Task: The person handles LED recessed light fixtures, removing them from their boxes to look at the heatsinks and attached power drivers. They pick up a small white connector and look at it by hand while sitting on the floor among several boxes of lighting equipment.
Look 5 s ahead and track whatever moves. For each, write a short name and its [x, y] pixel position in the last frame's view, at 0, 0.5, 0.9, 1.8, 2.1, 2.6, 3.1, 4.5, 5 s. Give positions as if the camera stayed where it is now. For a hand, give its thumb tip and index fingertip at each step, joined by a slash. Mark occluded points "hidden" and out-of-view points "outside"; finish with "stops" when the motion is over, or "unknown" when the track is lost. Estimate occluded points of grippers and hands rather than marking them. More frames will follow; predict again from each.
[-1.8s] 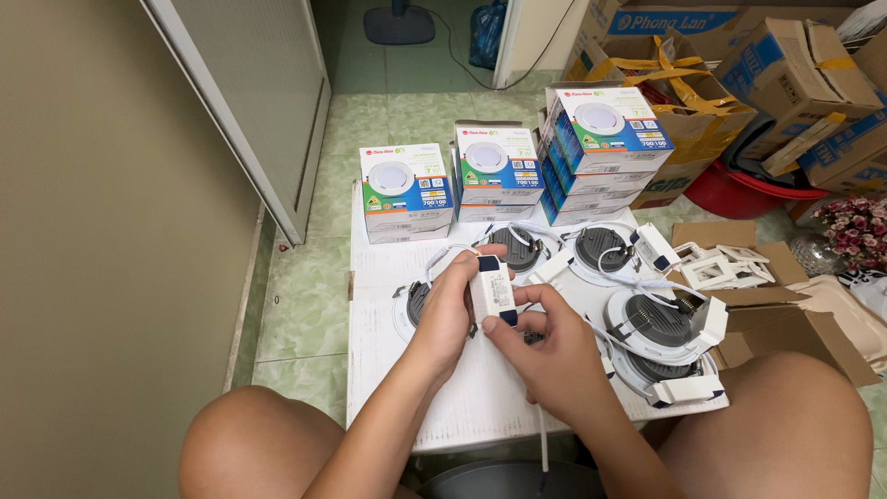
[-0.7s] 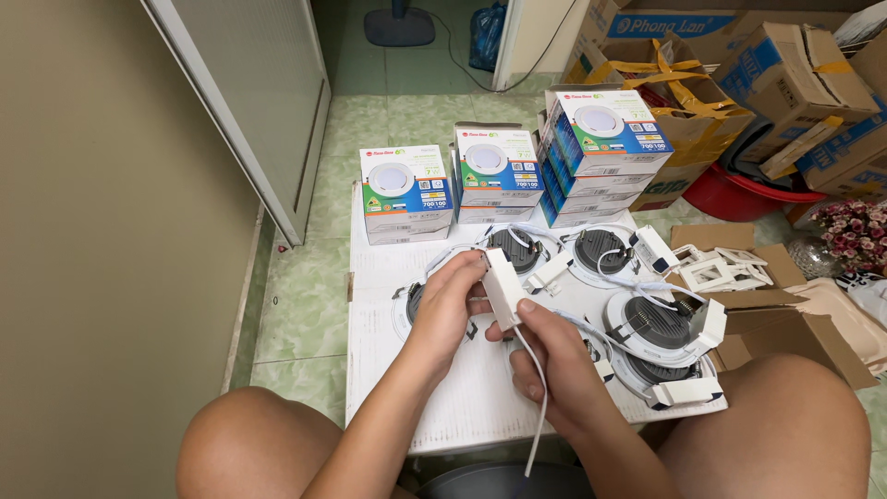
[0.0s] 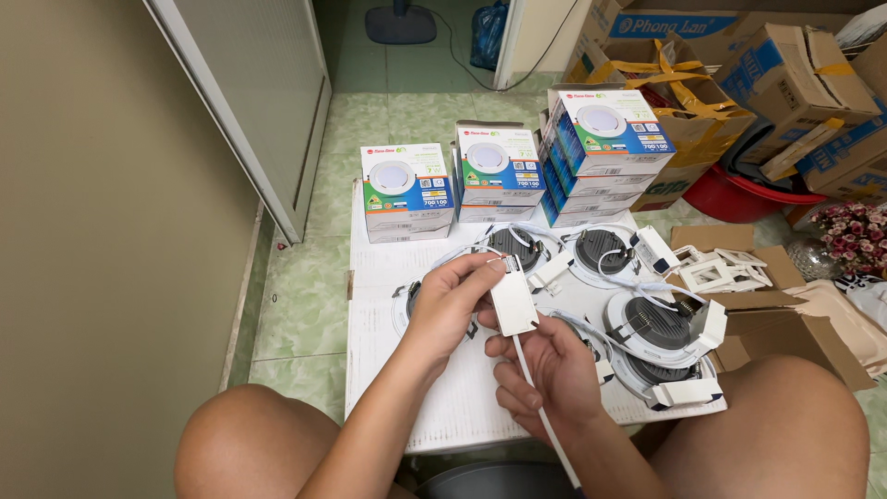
white LED power driver with cable: [513, 297] [512, 301] [504, 299] [498, 293] [499, 292] [496, 291] [496, 287] [438, 275] [452, 283]
left hand: [500, 266]/[509, 267] [499, 267]/[508, 270] [493, 266]/[500, 273] [491, 258]/[490, 266] [487, 260]/[492, 259] [490, 272]/[490, 265] [498, 270]/[481, 267] [430, 256]/[471, 247] [441, 265]/[475, 256]
right hand: [533, 316]/[478, 318] [530, 319]/[478, 323] [531, 312]/[484, 323] [521, 314]/[485, 316] [517, 317]/[504, 322] [507, 325]/[507, 313] [502, 327]/[516, 307] [608, 308]/[608, 287] [552, 319]/[547, 297]

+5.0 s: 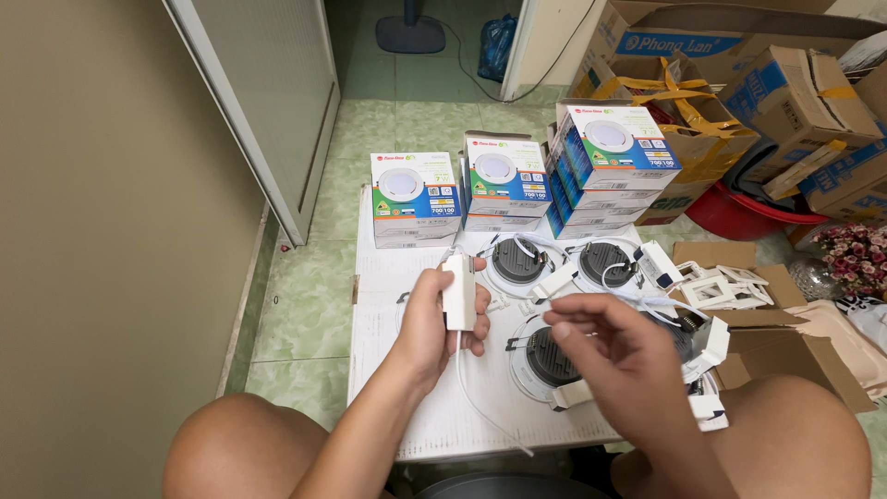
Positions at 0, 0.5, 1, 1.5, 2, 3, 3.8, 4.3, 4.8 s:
white LED power driver with cable: [459, 292] [477, 307] [518, 275] [495, 265] [415, 249] [423, 290] [427, 344] [419, 351] [418, 337]
round white downlight with grey heatsink: [435, 319] [435, 319] [435, 319] [435, 319] [435, 319] [435, 319] [440, 307] [445, 315] [466, 306]
left hand: [448, 275]/[482, 266] [462, 261]/[473, 275] [493, 286]/[478, 269] [512, 288]/[482, 250] [386, 245]/[397, 245] [416, 269]/[411, 271] [425, 335]/[391, 320] [410, 345]/[389, 324] [414, 330]/[389, 299]
right hand: [558, 332]/[554, 310] [498, 341]/[485, 286] [520, 304]/[526, 265] [484, 323]/[508, 274] [471, 352]/[466, 340] [507, 307]/[490, 297] [466, 297]/[450, 267] [453, 293]/[444, 270] [475, 310]/[470, 275]

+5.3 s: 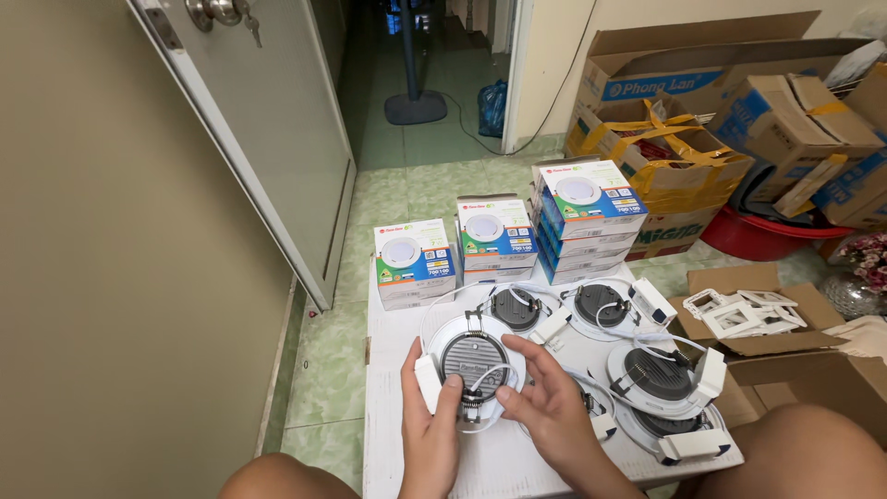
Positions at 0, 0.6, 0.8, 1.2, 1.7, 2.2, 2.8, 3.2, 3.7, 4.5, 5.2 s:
white LED power driver with cable: [428, 383] [448, 385] [451, 399] [470, 414] [486, 431] [480, 428] [451, 408] [450, 405] [455, 408] [463, 412] [463, 417]
round white downlight with grey heatsink: [474, 366] [493, 381] [493, 396] [505, 415] [505, 436] [498, 438] [484, 417] [487, 415] [494, 417] stops
left hand: [451, 379]/[418, 341] [486, 392]/[452, 337] [489, 405]/[458, 356] [503, 428]/[480, 367] [514, 447]/[496, 371] [510, 446]/[491, 372] [487, 417]/[466, 359] [485, 413]/[469, 361] [489, 417]/[471, 362] [495, 418]/[475, 364] [496, 424]/[485, 368]
right hand: [498, 391]/[503, 342] [519, 409]/[519, 363] [523, 423]/[523, 381] [547, 360]/[536, 331] [518, 362]/[507, 348] [511, 370]/[500, 353] [551, 387]/[517, 371] [549, 434]/[530, 392] [539, 446]/[532, 388] [547, 452]/[535, 382] [534, 454]/[531, 379]

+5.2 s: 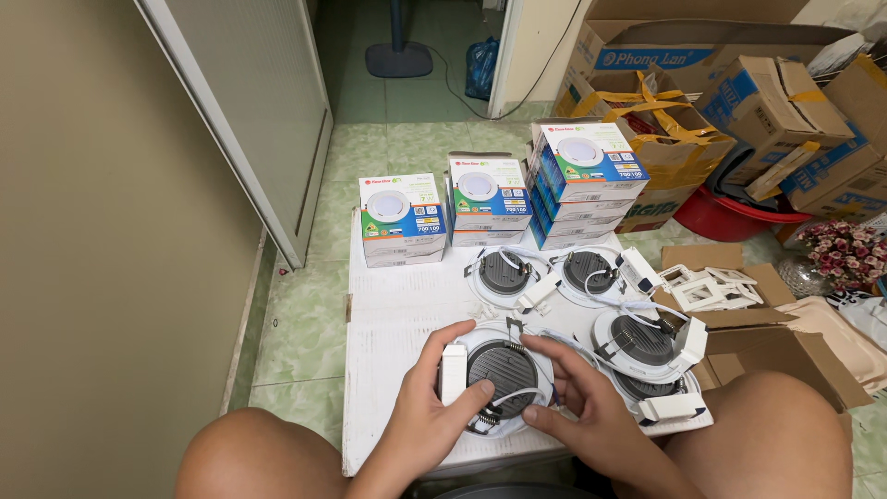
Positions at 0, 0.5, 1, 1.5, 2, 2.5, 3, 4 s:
white LED power driver with cable: [453, 374] [478, 362] [561, 370] [596, 406] [590, 413] [600, 418] [508, 380] [461, 267]
round white downlight with grey heatsink: [500, 378] [520, 364] [601, 379] [643, 414] [639, 423] [646, 423] [551, 354] [508, 262]
white and blue downlight box: [489, 191] [489, 191] [489, 191] [498, 184] [507, 183] [475, 197] [421, 378] [445, 357]
left hand: [487, 382]/[477, 326] [467, 367]/[444, 308] [484, 245]/[468, 226] [527, 182]/[466, 182] [523, 184]/[461, 158] [467, 171]/[442, 163] [448, 313]/[459, 308] [422, 304]/[428, 280]
right hand: [522, 413]/[521, 339] [540, 400]/[543, 334] [625, 429]/[633, 358] [698, 442]/[665, 395] [689, 449]/[664, 405] [697, 443]/[659, 396] [576, 385]/[558, 308] [527, 299]/[540, 235]

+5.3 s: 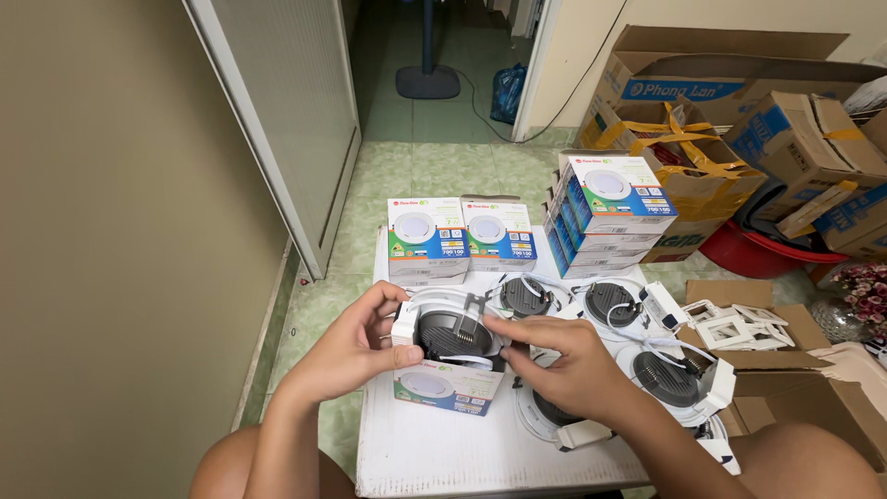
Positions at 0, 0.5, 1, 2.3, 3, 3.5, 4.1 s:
round white downlight with grey heatsink: [453, 334] [452, 341] [455, 337] [445, 343] [442, 341] [443, 298] hidden
white and blue downlight box: [448, 377] [449, 370] [449, 368] [446, 364] [442, 361] [449, 314] [457, 300]
small white wire connector: hidden hidden hidden hidden hidden [504, 327] [559, 303]
left hand: [423, 356]/[408, 315] [422, 371]/[407, 327] [423, 368]/[414, 321] [411, 343]/[440, 330] [417, 366]/[400, 320] [432, 326]/[399, 276] [538, 306]/[526, 276]
right hand: [509, 349]/[487, 320] [501, 347]/[489, 335] [503, 350]/[496, 321] [496, 365]/[470, 337] [521, 346]/[510, 331] [506, 336]/[499, 324] [571, 294]/[558, 292]

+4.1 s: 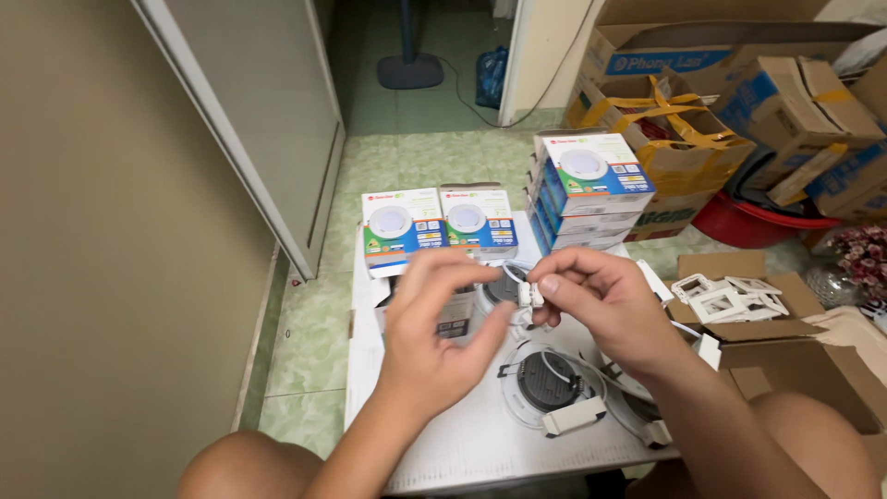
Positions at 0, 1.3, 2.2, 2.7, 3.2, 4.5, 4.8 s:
small white wire connector: [531, 294] [550, 272] [553, 283] [557, 280] stops
left hand: [502, 300]/[487, 270] [547, 282]/[546, 258] [549, 288]/[554, 269] [560, 293]/[556, 261] stops
right hand: [541, 284]/[529, 283] [557, 297]/[559, 262] [564, 289]/[554, 288] [565, 301]/[562, 278] [567, 293]/[560, 296] [566, 299]/[560, 282] [563, 300]/[559, 273]

